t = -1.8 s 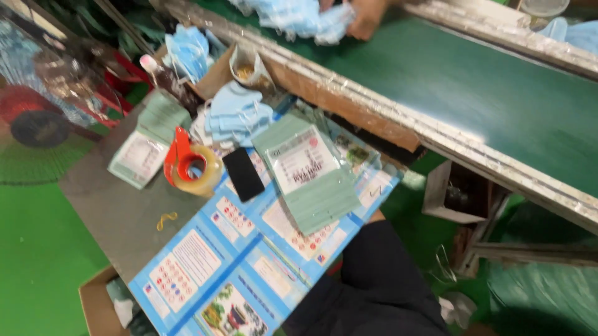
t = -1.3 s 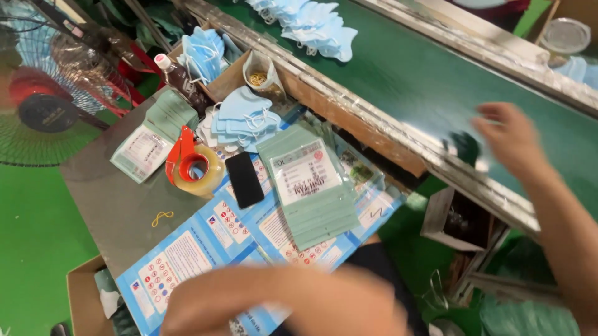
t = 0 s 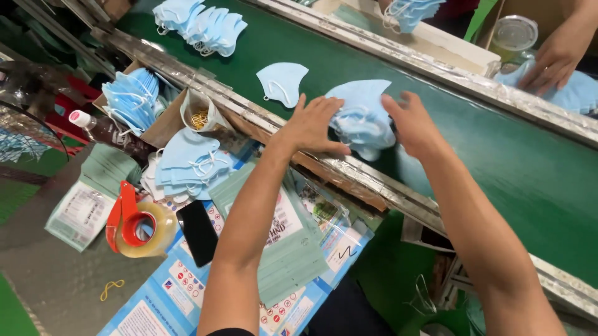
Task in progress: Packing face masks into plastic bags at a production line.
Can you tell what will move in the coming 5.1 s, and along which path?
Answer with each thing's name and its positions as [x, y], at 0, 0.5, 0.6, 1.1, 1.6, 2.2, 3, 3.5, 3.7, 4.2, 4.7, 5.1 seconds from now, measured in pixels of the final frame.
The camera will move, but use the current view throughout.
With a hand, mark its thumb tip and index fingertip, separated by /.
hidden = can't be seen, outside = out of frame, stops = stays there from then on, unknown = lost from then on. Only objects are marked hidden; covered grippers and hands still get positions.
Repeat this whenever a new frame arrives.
stack of blue face masks: [362, 114] [361, 81] [358, 101] [355, 106] [368, 96] [368, 134] [353, 318] outside outside outside outside outside
green and clear printed plastic bag: [283, 224] [283, 224] [283, 224] [283, 224] [283, 224] [283, 224] [283, 224] [283, 224] [283, 224] [283, 224] [283, 224] [262, 230]
left hand: [347, 154]/[341, 100] [344, 113]/[337, 76] [350, 134]/[339, 77] [361, 135]/[334, 81] [355, 122]/[338, 90] [375, 197]/[330, 142] outside outside outside outside/[253, 329] outside/[236, 304] outside/[244, 294]
right hand: [384, 99]/[400, 93] [376, 117]/[413, 56] [356, 145]/[386, 74] [347, 142]/[374, 81] [359, 131]/[394, 72] [386, 128]/[367, 122] [370, 270]/[345, 253] [358, 280]/[339, 268] [355, 284]/[339, 268] outside/[281, 313] [291, 274]/[285, 269] [288, 293]/[276, 282]

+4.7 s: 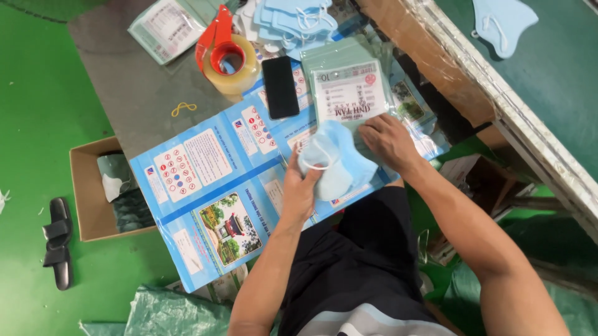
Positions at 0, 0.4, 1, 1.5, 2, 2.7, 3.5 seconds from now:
stack of blue face masks: [336, 161] [351, 154] [346, 179] [361, 169] [387, 170] [397, 220] [403, 209]
green and clear printed plastic bag: [350, 99] [345, 96] [344, 123] [394, 116] [380, 169] [395, 211] [400, 204]
left hand: [321, 167]/[304, 145] [335, 158]/[320, 135] [333, 164]/[329, 156] [346, 180]/[342, 172] [346, 169]/[348, 165] [382, 210]/[384, 202] [385, 203]/[388, 195]
right hand: [365, 138]/[362, 130] [360, 148]/[355, 134] [361, 165]/[372, 151] [380, 148]/[384, 133] [345, 236]/[344, 234] [401, 206]/[403, 198] [409, 202]/[411, 194]

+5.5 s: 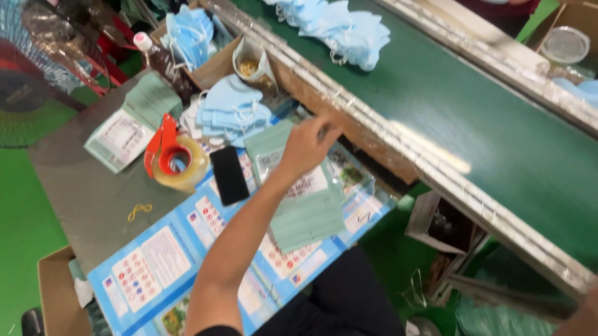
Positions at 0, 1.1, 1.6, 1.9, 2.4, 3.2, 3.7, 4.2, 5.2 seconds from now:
stack of blue face masks: [353, 35] [430, 111] [444, 86] [444, 109] [450, 103] [431, 116] [437, 115] [410, 181] [342, 268]
left hand: [340, 132]/[334, 122] [406, 155]/[426, 97] [421, 113]/[419, 87] [414, 138]/[414, 90] [416, 124]/[414, 109] [414, 129]/[418, 86] [410, 129]/[414, 95] [397, 191]/[387, 162] [333, 289]/[323, 272]
right hand: [587, 225]/[588, 223] [432, 102]/[456, 87] [453, 130]/[508, 72] [430, 130]/[483, 86] [430, 131]/[461, 92] [409, 150]/[446, 95] [407, 144]/[418, 115] [423, 172]/[412, 157] [362, 226]/[338, 216]

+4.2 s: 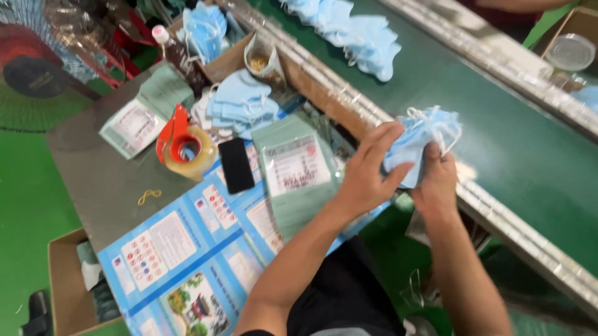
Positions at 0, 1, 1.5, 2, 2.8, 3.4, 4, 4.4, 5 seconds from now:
stack of blue face masks: [421, 142] [360, 211] [347, 215] [290, 239] [284, 222] [298, 234] [305, 237] [327, 204] [331, 279]
green and clear printed plastic bag: [298, 170] [298, 170] [298, 170] [298, 170] [295, 162] [279, 185] [333, 169] [324, 197] [329, 270]
left hand: [408, 158]/[398, 128] [344, 247]/[335, 229] [349, 268]/[326, 225] [286, 263]/[275, 231] [265, 224]/[263, 203] [284, 225]/[281, 226] [284, 244]/[281, 227] [267, 231]/[289, 220] [318, 277]/[312, 259]
right hand: [433, 143]/[422, 130] [372, 195]/[348, 187] [373, 200]/[349, 186] [294, 256]/[299, 218] [316, 197]/[319, 196] [298, 213]/[297, 211] [318, 216]/[322, 201] [308, 244]/[309, 226] [338, 266]/[343, 255]

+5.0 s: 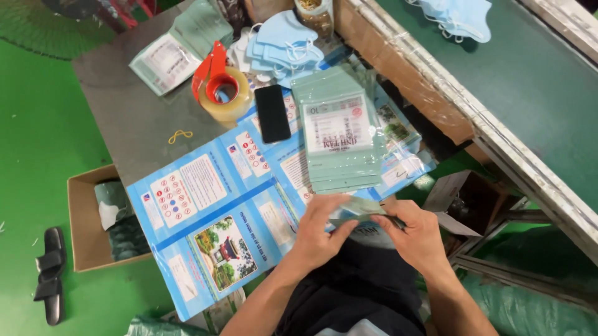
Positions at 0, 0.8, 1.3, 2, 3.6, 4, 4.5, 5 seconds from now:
stack of blue face masks: [368, 229] [290, 219] [343, 213] outside hidden hidden hidden hidden
green and clear printed plastic bag: [366, 220] [281, 208] [348, 200] outside hidden hidden hidden hidden
stack of blue face masks: [458, 16] [458, 16] [458, 16] [458, 16] [462, 18] [463, 101] [344, 180] [285, 200]
left hand: [358, 224]/[355, 205] [281, 215]/[276, 210] [321, 207]/[321, 200] [335, 232]/[338, 222] [404, 297]/[407, 189] [364, 200]/[357, 160] [289, 215]/[257, 184] [274, 214]/[262, 199]
right hand: [374, 219]/[380, 210] [292, 212]/[287, 204] [350, 207]/[348, 194] outside [474, 33]/[480, 29] [484, 117]/[482, 104] [364, 189]/[372, 166] [335, 223]/[349, 154]

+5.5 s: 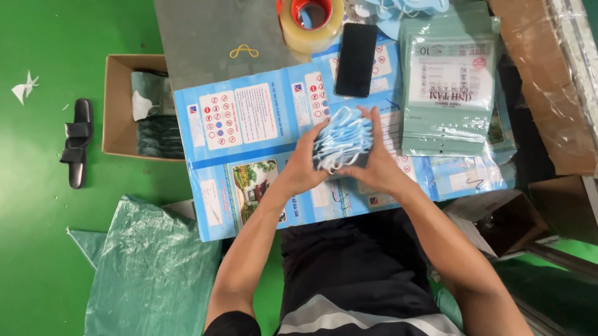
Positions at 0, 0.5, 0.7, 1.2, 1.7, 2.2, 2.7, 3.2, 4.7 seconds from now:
stack of blue face masks: [343, 140] [344, 143] [343, 151] [356, 152] [384, 138] [397, 146] [400, 145] [404, 143] [479, 119]
left hand: [341, 174]/[324, 124] [324, 166]/[322, 133] [334, 171]/[330, 135] [332, 171]/[337, 137] [377, 173]/[359, 116] [375, 168]/[368, 132] [386, 165]/[389, 149] [393, 170]/[385, 141] [375, 39]/[364, 24]
right hand: [339, 174]/[379, 107] [343, 167]/[368, 115] [347, 169]/[357, 124] [351, 172]/[364, 132] [397, 139]/[375, 132] [408, 135]/[380, 128] [405, 145]/[387, 145] [408, 140]/[385, 133] [453, 131]/[429, 130]

